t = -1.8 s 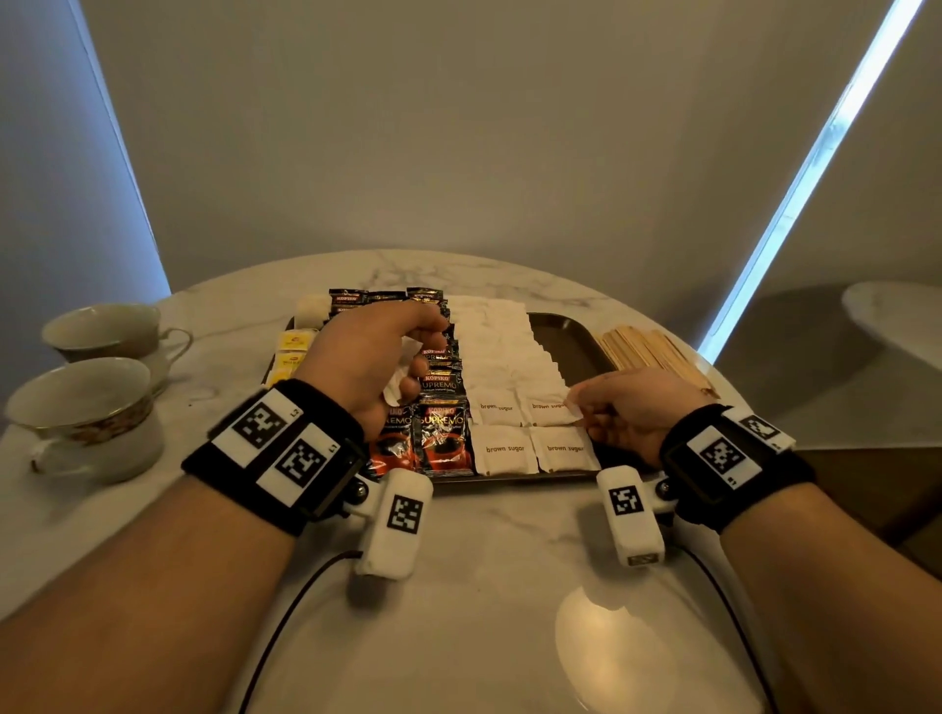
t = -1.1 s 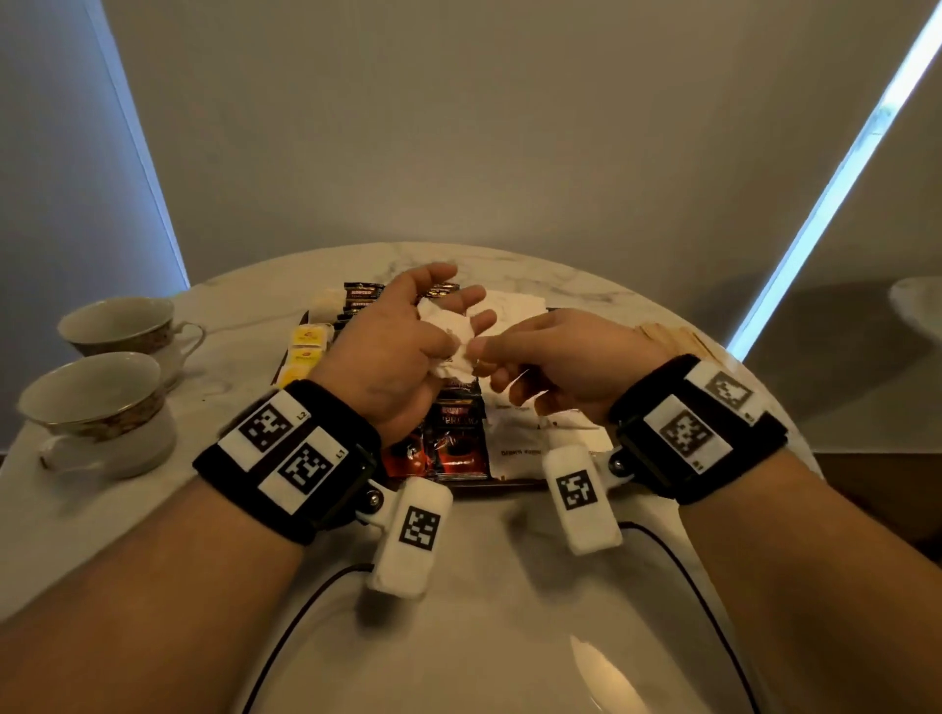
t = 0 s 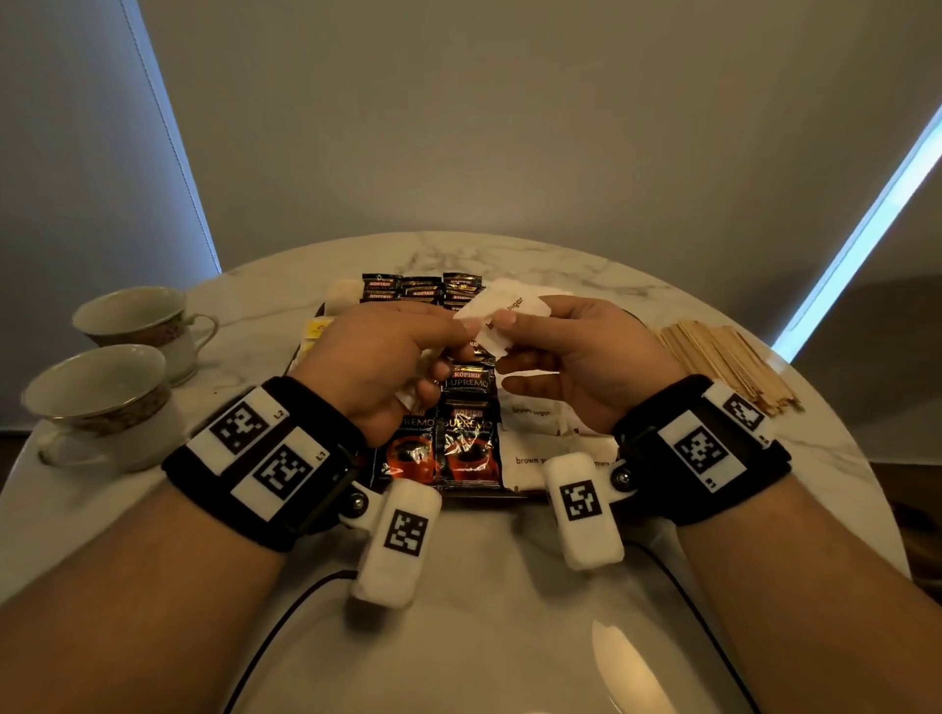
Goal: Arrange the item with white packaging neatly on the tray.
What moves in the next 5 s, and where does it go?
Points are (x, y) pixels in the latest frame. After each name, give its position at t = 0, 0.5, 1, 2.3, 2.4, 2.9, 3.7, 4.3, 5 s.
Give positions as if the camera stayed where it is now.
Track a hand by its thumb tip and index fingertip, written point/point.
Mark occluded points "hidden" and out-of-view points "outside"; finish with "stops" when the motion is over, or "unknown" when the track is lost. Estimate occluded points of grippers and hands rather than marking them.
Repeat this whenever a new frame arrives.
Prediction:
white brown-sugar packet: (412, 389) (412, 399) (417, 372) (445, 336) (451, 335) (495, 341) (502, 323) (567, 317) (586, 379)
left hand: (472, 331)/(468, 333) (491, 326)/(478, 325) (456, 298)/(470, 319) (427, 356)/(448, 272) (437, 358)/(459, 258) (485, 348)/(492, 320) (473, 328)/(466, 297) (484, 328)/(480, 307) (542, 377)/(536, 367)
right hand: (495, 318)/(492, 322) (498, 319)/(495, 321) (529, 330)/(522, 319) (478, 311)/(481, 336) (460, 322)/(457, 336) (502, 301)/(494, 313) (528, 349)/(517, 313) (587, 347)/(591, 328) (616, 376)/(615, 376)

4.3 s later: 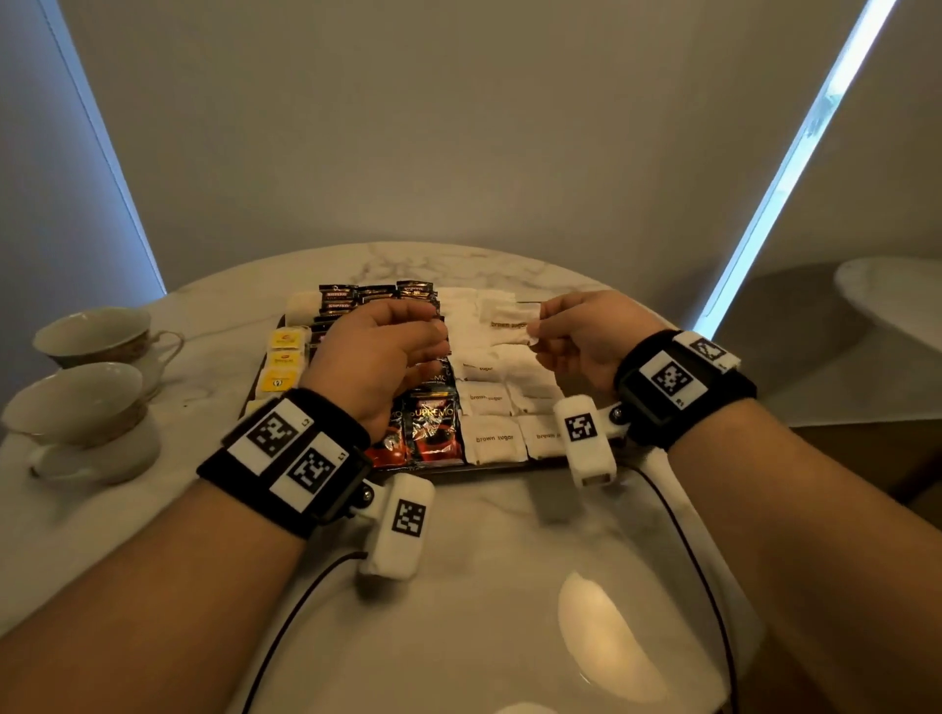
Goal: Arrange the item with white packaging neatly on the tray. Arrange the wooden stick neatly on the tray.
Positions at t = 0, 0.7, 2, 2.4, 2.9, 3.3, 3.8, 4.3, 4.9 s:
white brown-sugar packet: (511, 315) (531, 368) stops
pile of wooden stir sticks: (651, 342) (651, 342) (651, 342) (651, 342) (651, 342) (651, 342) (651, 342) (618, 344) (605, 332)
left hand: (441, 329)/(436, 310) (493, 367)/(488, 360) (479, 404)/(490, 377) (479, 400)/(493, 377) (492, 422)/(494, 378) (488, 440)/(477, 410) (475, 468)/(455, 447) (428, 381)/(411, 374) (433, 335)/(417, 323)
right hand: (529, 339)/(531, 324) (556, 363)/(555, 364) (559, 337)/(543, 329) (578, 359)/(553, 336) (581, 379)/(557, 353) (575, 380)/(556, 361) (633, 316)/(633, 312) (622, 344)/(634, 335) (622, 357)/(633, 329)

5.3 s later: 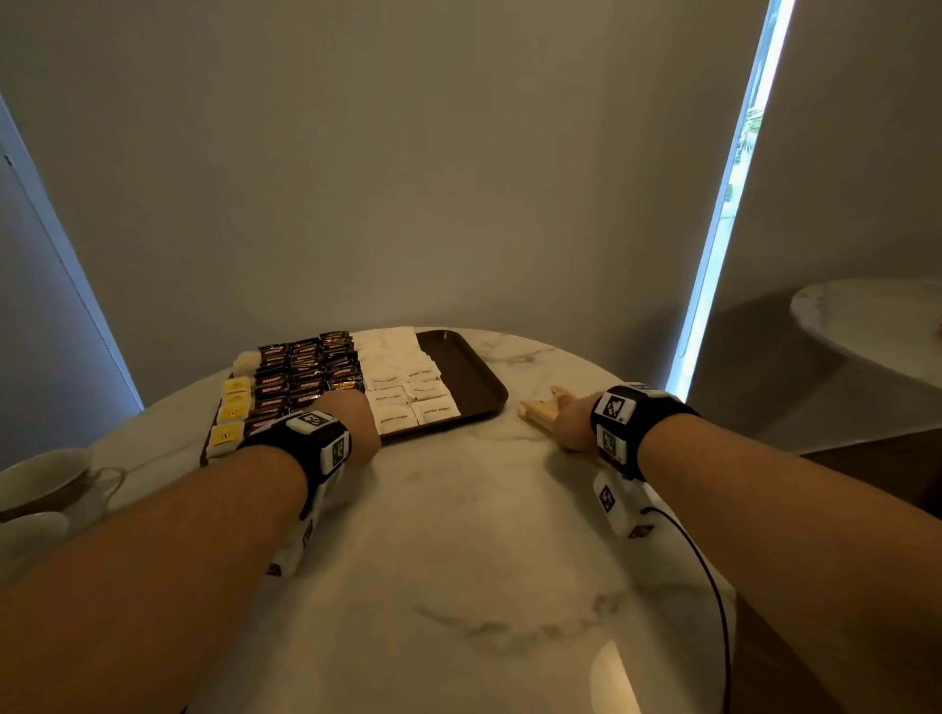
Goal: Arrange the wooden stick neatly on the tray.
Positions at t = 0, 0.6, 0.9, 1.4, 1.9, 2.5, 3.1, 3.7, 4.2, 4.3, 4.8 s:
pile of wooden stir sticks: (542, 414) (367, 591) (320, 688) (320, 693) (399, 659) stops
bundle of wooden stir sticks: hidden hidden hidden hidden (313, 633) (372, 482) (315, 397) (357, 334) (315, 381) (317, 369) (241, 409)
left hand: (360, 443)/(355, 432) (357, 484)/(359, 477) (382, 532)/(383, 528) (402, 569)/(398, 558) (356, 426)/(350, 450) (260, 332)/(291, 353) (240, 329)/(276, 322) (264, 375)/(344, 413) (277, 388)/(338, 391) (259, 369)/(336, 402) (208, 332)/(221, 395)
right hand: (568, 420)/(560, 384) (426, 631)/(366, 554) outside/(298, 637) outside/(290, 656) (309, 666)/(334, 624) (348, 502)/(356, 506) (262, 412)/(270, 412) (276, 325)/(314, 361) (247, 403)/(282, 413) (248, 390)/(286, 407) (239, 448)/(245, 434)

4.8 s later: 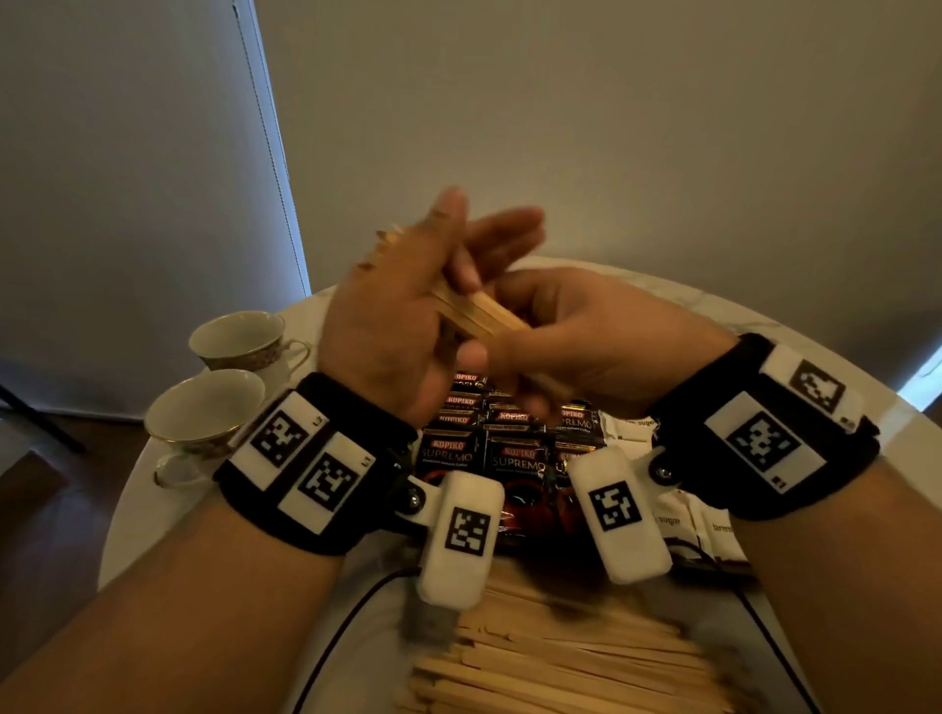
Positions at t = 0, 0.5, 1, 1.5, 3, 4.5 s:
bundle of wooden stir sticks: (471, 309) (478, 259) (452, 263) (455, 264) (527, 272) (818, 499)
left hand: (450, 200)/(457, 284) (446, 203)/(427, 223) (445, 200)/(383, 199) (452, 193)/(411, 227) (488, 231)/(472, 281) (774, 522)/(768, 492)
right hand: (469, 359)/(460, 342) (513, 227)/(533, 272) (491, 257)/(487, 259) (491, 312)/(475, 275) (556, 184)/(558, 244) (777, 474)/(822, 460)

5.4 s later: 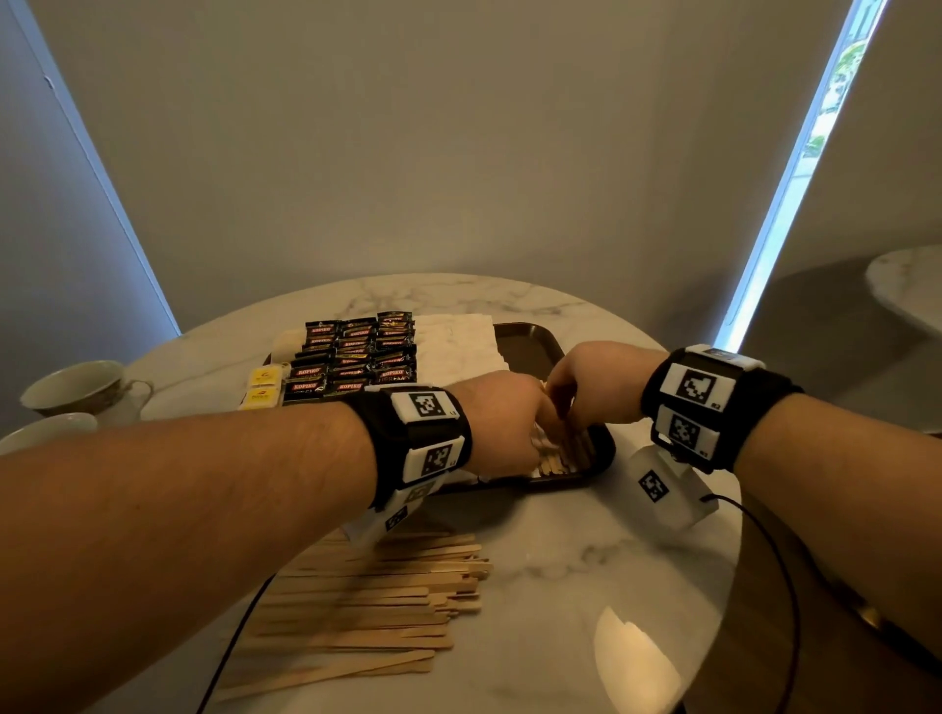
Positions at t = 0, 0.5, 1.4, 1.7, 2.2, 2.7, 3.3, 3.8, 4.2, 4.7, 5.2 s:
pile of wooden stir sticks: (361, 611) (361, 611) (361, 611) (361, 611) (361, 611) (361, 611) (350, 590) (372, 585) stops
bundle of wooden stir sticks: (561, 439) (565, 425) (562, 426) (564, 426) (558, 427) (537, 412) (537, 412) hidden hidden hidden hidden
bundle of wooden stir sticks: hidden hidden hidden hidden hidden hidden (302, 551) (334, 432) (349, 369) (372, 249) (366, 295)
left hand: (539, 445)/(562, 439) (551, 475)/(570, 450) (565, 505)/(576, 446) (561, 486)/(563, 439) (548, 453)/(546, 428) (297, 646)/(297, 548) (275, 591)/(287, 539) (280, 380)/(297, 324) (332, 259)/(358, 265) (291, 275)/(360, 331) (288, 303)/(365, 341)
right hand: (562, 424)/(549, 415) (567, 377)/(528, 368) (572, 364)/(530, 374) (578, 366)/(531, 373) (550, 361)/(512, 359) (336, 693)/(331, 541) (299, 607)/(323, 555) (294, 429)/(302, 439) (274, 356)/(290, 365) (307, 194)/(341, 257) (293, 266)/(326, 286)

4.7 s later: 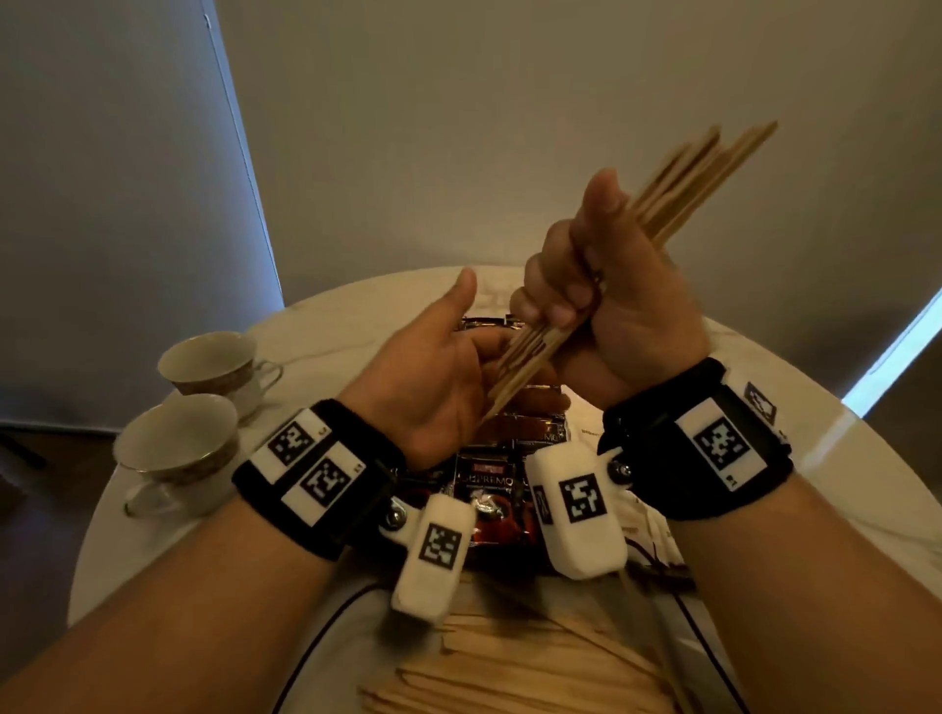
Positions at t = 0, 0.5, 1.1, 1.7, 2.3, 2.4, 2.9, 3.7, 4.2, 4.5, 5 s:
bundle of wooden stir sticks: (618, 265) (559, 310) (543, 296) (450, 320) (425, 318) (431, 315) (407, 299) (431, 241) (514, 182) (531, 204) (524, 262)
left hand: (478, 274)/(552, 357) (453, 302)/(525, 357) (448, 273)/(532, 343) (414, 227)/(432, 297) (376, 223)/(426, 256) (399, 224)/(450, 234) (364, 217)/(399, 247) (417, 158)/(410, 175) (532, 102)/(505, 120) (549, 146)/(516, 158) (552, 201)/(509, 175)
right hand: (596, 188)/(589, 273) (497, 269)/(528, 297) (466, 312)/(499, 328) (457, 371)/(453, 345) (502, 279)/(467, 302) (481, 279)/(465, 294) (453, 305)/(459, 300) (493, 261)/(471, 268) (578, 210)/(543, 211) (595, 218)/(582, 241) (575, 262)/(548, 288)

